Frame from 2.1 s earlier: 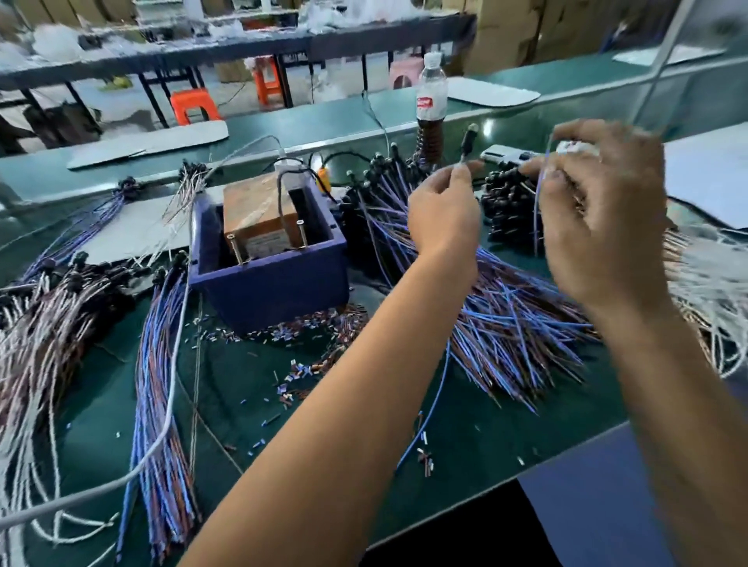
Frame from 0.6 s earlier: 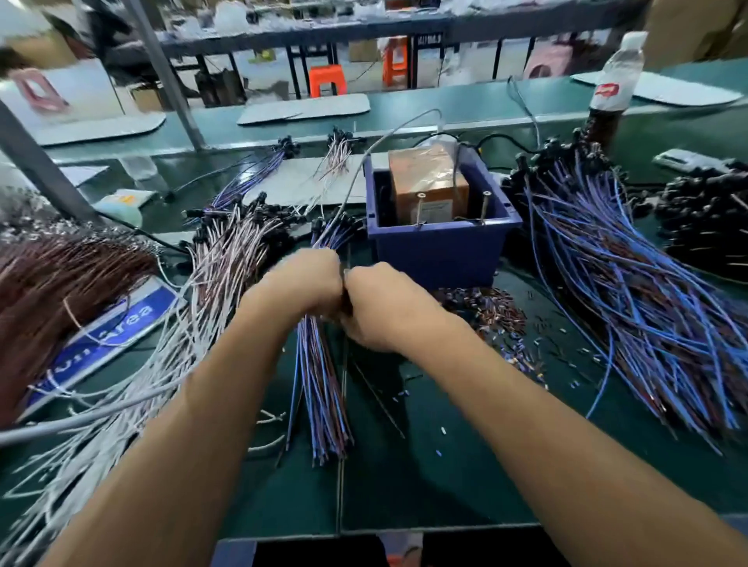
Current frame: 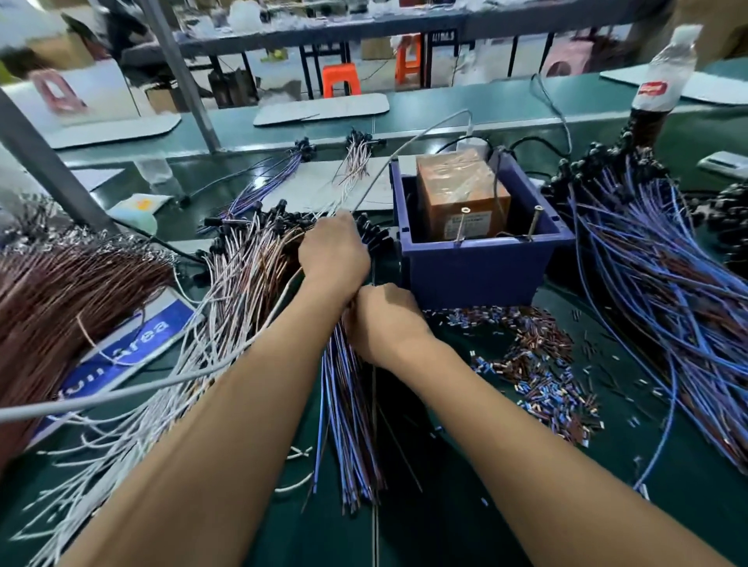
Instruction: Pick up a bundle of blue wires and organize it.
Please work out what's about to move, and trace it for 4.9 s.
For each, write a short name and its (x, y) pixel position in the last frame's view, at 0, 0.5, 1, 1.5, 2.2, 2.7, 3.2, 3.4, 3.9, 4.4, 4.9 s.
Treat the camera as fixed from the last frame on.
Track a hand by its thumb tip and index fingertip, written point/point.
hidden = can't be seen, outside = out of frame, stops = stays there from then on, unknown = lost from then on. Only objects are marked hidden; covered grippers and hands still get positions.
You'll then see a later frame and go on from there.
blue and brown wire with black indicator lamp: hidden (336, 297) (377, 258) (461, 289) (449, 409) (457, 422) (442, 420) (442, 413) (468, 384) (469, 377) (476, 362)
left hand: (356, 243)/(341, 229) (337, 210)/(344, 220) (291, 177)/(314, 184) (414, 237)/(407, 263) (500, 292)/(493, 309) (485, 286)/(492, 302) (492, 296)/(494, 309) (474, 282)/(475, 295) (463, 261)/(465, 280) (455, 257)/(457, 276) (436, 256)/(443, 259)
right hand: (354, 309)/(362, 325) (337, 280)/(350, 308) (412, 272)/(391, 255) (571, 238)/(530, 243) (473, 311)/(491, 358) (505, 280)/(494, 287) (519, 270)/(514, 281) (537, 263)/(530, 285) (478, 300)/(480, 315) (487, 294)/(483, 306) (534, 271)/(544, 300)

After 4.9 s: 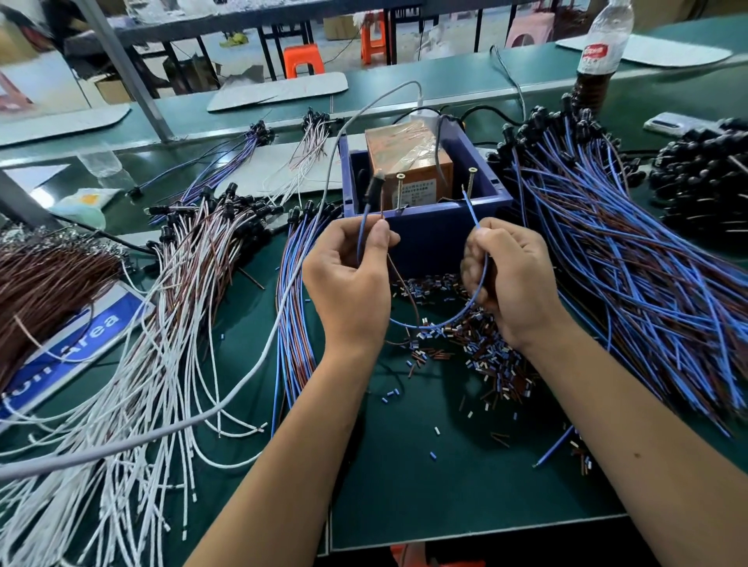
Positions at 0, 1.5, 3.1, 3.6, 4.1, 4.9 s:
blue and brown wire with black indicator lamp: (423, 326) (425, 334) (695, 156) (611, 179) hidden hidden
left hand: (378, 226)/(383, 228) (381, 221)/(388, 239) (661, 139)/(684, 156) (596, 119)/(591, 125) (629, 193)/(616, 200) (430, 272)/(425, 311)
right hand: (474, 234)/(483, 261) (481, 242)/(484, 275) outside (644, 194)/(651, 195) (596, 266)/(629, 227) (447, 274)/(454, 276)

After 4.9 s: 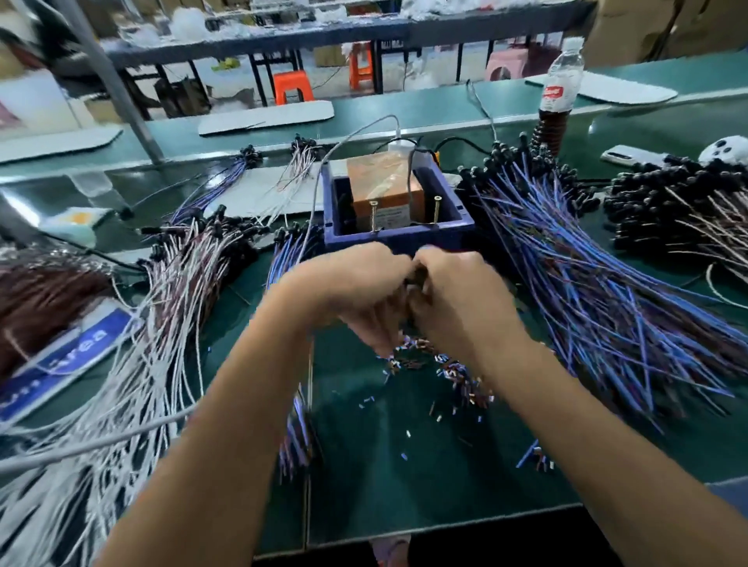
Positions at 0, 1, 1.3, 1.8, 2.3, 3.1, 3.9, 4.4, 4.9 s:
blue and brown wire with black indicator lamp: hidden hidden (280, 289) (281, 296) (278, 250) (388, 324) (372, 397) (363, 399) (362, 395)
left hand: (403, 288)/(398, 323) (277, 254)/(281, 248) (289, 239)/(291, 246) (258, 237)/(272, 240) (218, 158)/(209, 169) (380, 225)/(400, 238) (396, 274)/(394, 268) (410, 286)/(408, 295) (409, 286)/(408, 295)
right hand: (416, 289)/(423, 291) (286, 308)/(292, 312) (271, 300)/(283, 320) (273, 299)/(295, 331) (291, 277)/(279, 307) (421, 242)/(401, 271) (426, 244)/(404, 278) (423, 260)/(420, 268) (427, 257)/(423, 269)

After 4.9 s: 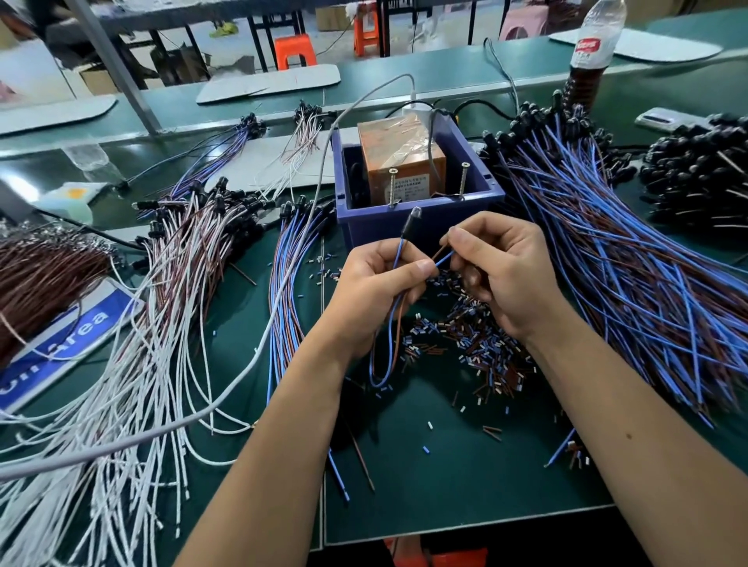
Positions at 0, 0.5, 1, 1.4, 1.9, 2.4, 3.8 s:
blue and brown wire with black indicator lamp: (380, 383) (377, 383) (381, 381) (374, 378) (405, 381) (406, 341) (406, 345)
left hand: (431, 266)/(430, 275) (426, 264)/(425, 273) (425, 260)/(425, 271) (413, 254)/(414, 266) (424, 251)/(422, 265) (368, 229)/(373, 234) (376, 223)/(381, 242)
right hand: (451, 233)/(447, 246) (460, 222)/(450, 248) (453, 223)/(451, 241) (491, 198)/(490, 224) (438, 241)/(434, 244) (477, 212)/(471, 223) (466, 211)/(460, 227)

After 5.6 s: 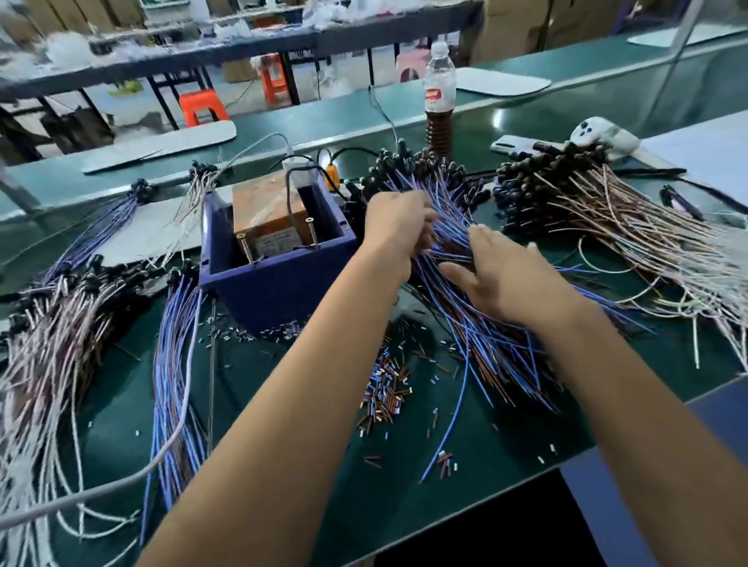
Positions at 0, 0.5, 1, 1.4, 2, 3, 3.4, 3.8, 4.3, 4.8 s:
blue and brown wire with black indicator lamp: hidden hidden hidden (179, 352) (163, 325) (282, 367) (281, 394) (239, 424) (240, 435) (233, 430)
left hand: (421, 207)/(430, 207) (230, 391)/(226, 403) (196, 297)/(190, 286) (166, 264)/(164, 279) (29, 235)/(47, 246) (279, 296)/(275, 283) (304, 322)/(294, 318) (276, 315)/(280, 323) (284, 316)/(284, 325) (264, 305)/(257, 325)
right hand: (442, 263)/(474, 232) (252, 346)/(273, 354) (185, 374)/(189, 373) (149, 374)/(183, 358) (200, 312)/(172, 335) (295, 271)/(266, 276) (285, 279)/(261, 284) (293, 281)/(282, 292) (290, 293)/(291, 302) (279, 297)/(279, 299)

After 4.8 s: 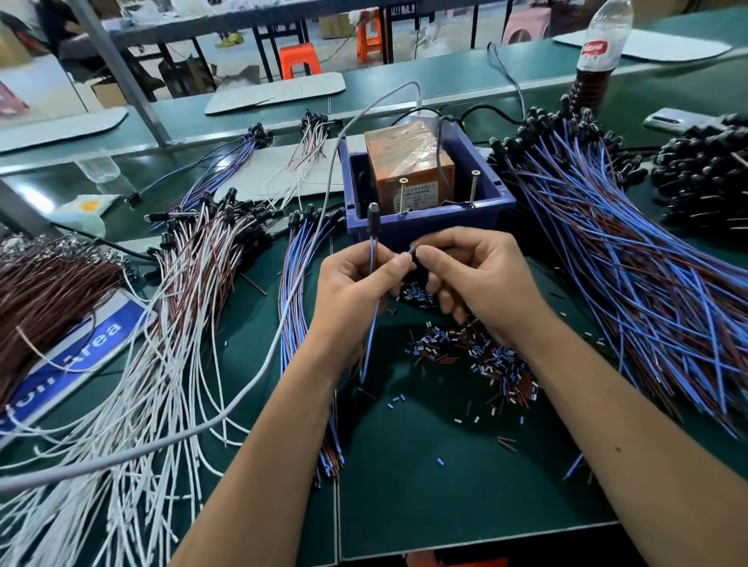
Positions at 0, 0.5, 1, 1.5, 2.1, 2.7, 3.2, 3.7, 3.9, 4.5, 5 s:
blue and brown wire with black indicator lamp: (362, 378) (386, 373) (395, 368) (413, 342) (412, 347) (414, 345) (670, 317) (686, 165) (639, 196) hidden hidden
left hand: (408, 259)/(399, 279) (430, 274)/(422, 278) (414, 247)/(414, 263) (379, 234)/(378, 226) (383, 237)/(388, 230) (377, 230)/(388, 223) (618, 167)/(646, 200) (612, 88)/(669, 111) (588, 109)/(573, 158) (578, 231)/(574, 260) (296, 317)/(302, 341)
right hand: (421, 254)/(418, 256) (441, 233)/(439, 246) (436, 238)/(431, 246) (469, 215)/(457, 230) (474, 220)/(468, 233) (477, 219)/(472, 237) outside (729, 190)/(719, 188) (687, 208)/(699, 217) (593, 233)/(601, 238) (333, 321)/(332, 321)

